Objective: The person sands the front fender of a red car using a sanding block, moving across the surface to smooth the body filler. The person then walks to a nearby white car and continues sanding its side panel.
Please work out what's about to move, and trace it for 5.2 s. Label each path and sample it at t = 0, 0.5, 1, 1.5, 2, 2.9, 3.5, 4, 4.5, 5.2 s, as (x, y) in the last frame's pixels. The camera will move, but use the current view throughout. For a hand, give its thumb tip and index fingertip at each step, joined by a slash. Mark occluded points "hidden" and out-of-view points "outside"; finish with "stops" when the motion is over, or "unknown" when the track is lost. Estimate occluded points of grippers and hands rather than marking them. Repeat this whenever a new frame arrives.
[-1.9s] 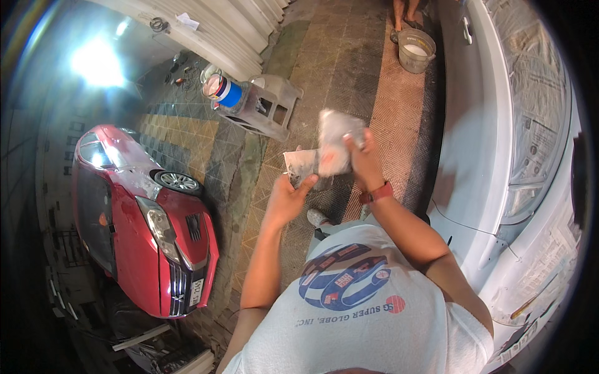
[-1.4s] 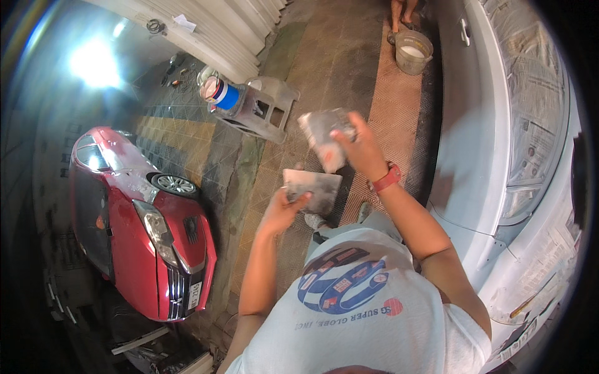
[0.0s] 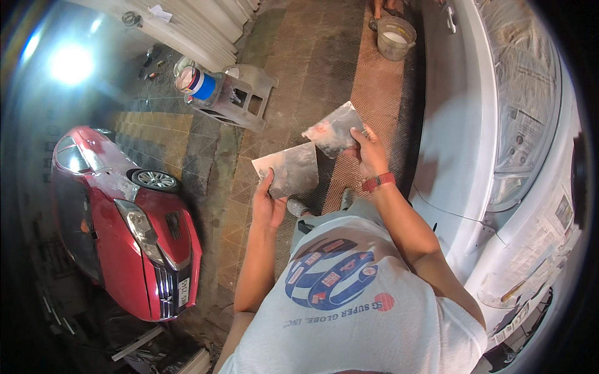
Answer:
metal putty scraper blade: (334, 131) (299, 129) (290, 143) (279, 153) (265, 162) (277, 178) (271, 161) (299, 183) (275, 167) (265, 160)
metal putty scraper blade: (287, 170) (306, 158) (326, 147) (317, 141) (311, 137) (292, 147) (300, 134) (282, 149) (289, 173) (303, 141)
left hand: (268, 171)/(278, 162) (288, 155)/(296, 147) (291, 159)/(284, 142) (299, 166)/(298, 165) (290, 175)/(286, 166) (298, 181)/(297, 176) (293, 168)/(293, 167) (306, 190)/(307, 183) (271, 168)/(274, 151) (284, 166)/(284, 166)
right hand: (352, 130)/(351, 123) (333, 147)/(321, 144) (334, 141)/(339, 136) (320, 132)/(322, 128) (309, 128)/(315, 115) (294, 151)/(297, 128) (298, 129)/(307, 109) (288, 157)/(286, 130) (291, 166)/(286, 145) (305, 132)/(310, 117)

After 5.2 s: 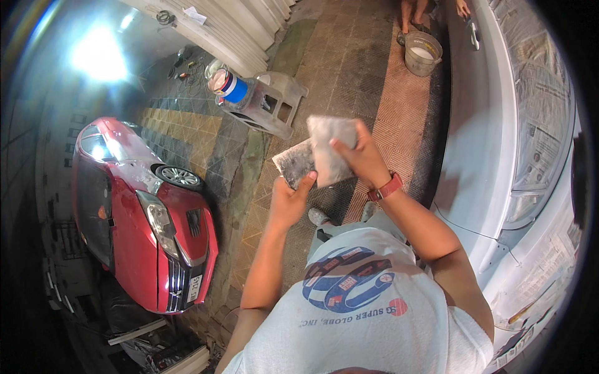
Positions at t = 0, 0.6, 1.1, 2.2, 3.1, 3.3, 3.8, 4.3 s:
metal putty scraper blade: (296, 164) (292, 174) (308, 169) (303, 183) (303, 185) (285, 173) (316, 177) (325, 175)
metal putty scraper blade: (332, 149) (318, 158) (329, 161) (320, 165) (352, 175) (344, 156) (381, 146) (321, 145)
left hand: (314, 171)/(313, 171) (316, 180)/(309, 192) (316, 176)/(320, 164) (319, 185)/(318, 190) (299, 186)/(297, 185) (290, 177)/(287, 185) (321, 196)/(320, 193) (304, 174)/(318, 166)
right hand: (335, 140)/(340, 126) (317, 150)/(322, 139) (329, 154)/(327, 143) (315, 161)/(320, 148) (351, 174)/(346, 165) (352, 165)/(344, 150) (388, 155)/(384, 136) (358, 149)/(347, 149)

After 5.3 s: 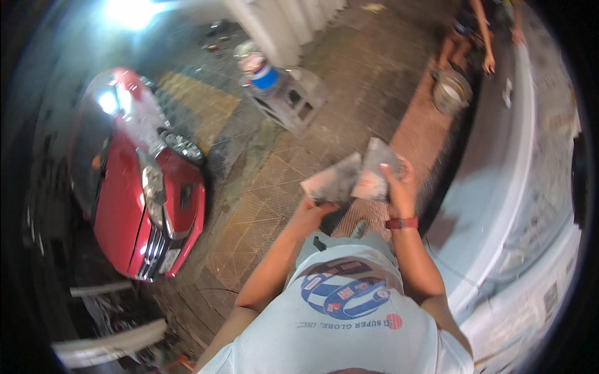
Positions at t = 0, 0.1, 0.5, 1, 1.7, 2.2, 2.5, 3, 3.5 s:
metal putty scraper blade: (376, 171) (387, 165) (357, 180) (349, 180) (373, 148) (334, 153) (261, 196) (186, 190) (176, 194)
metal putty scraper blade: (332, 181) (341, 189) (342, 201) (329, 191) (341, 178) (292, 183) (269, 216) (174, 206) (167, 204)
left hand: (335, 207)/(335, 186) (345, 211)/(348, 191) (353, 206)/(355, 189) (334, 201)/(339, 185) (343, 191)/(337, 199) (296, 194)/(297, 200) (270, 213)/(271, 215) (178, 216)/(181, 209) (172, 202)/(178, 201)
right hand: (385, 164)/(392, 158) (392, 161)/(397, 156) (358, 180)/(364, 165) (353, 179)/(356, 165) (378, 144)/(381, 138) (337, 146)/(342, 142) (260, 190)/(264, 179) (184, 187)/(186, 192) (172, 192)/(172, 180)

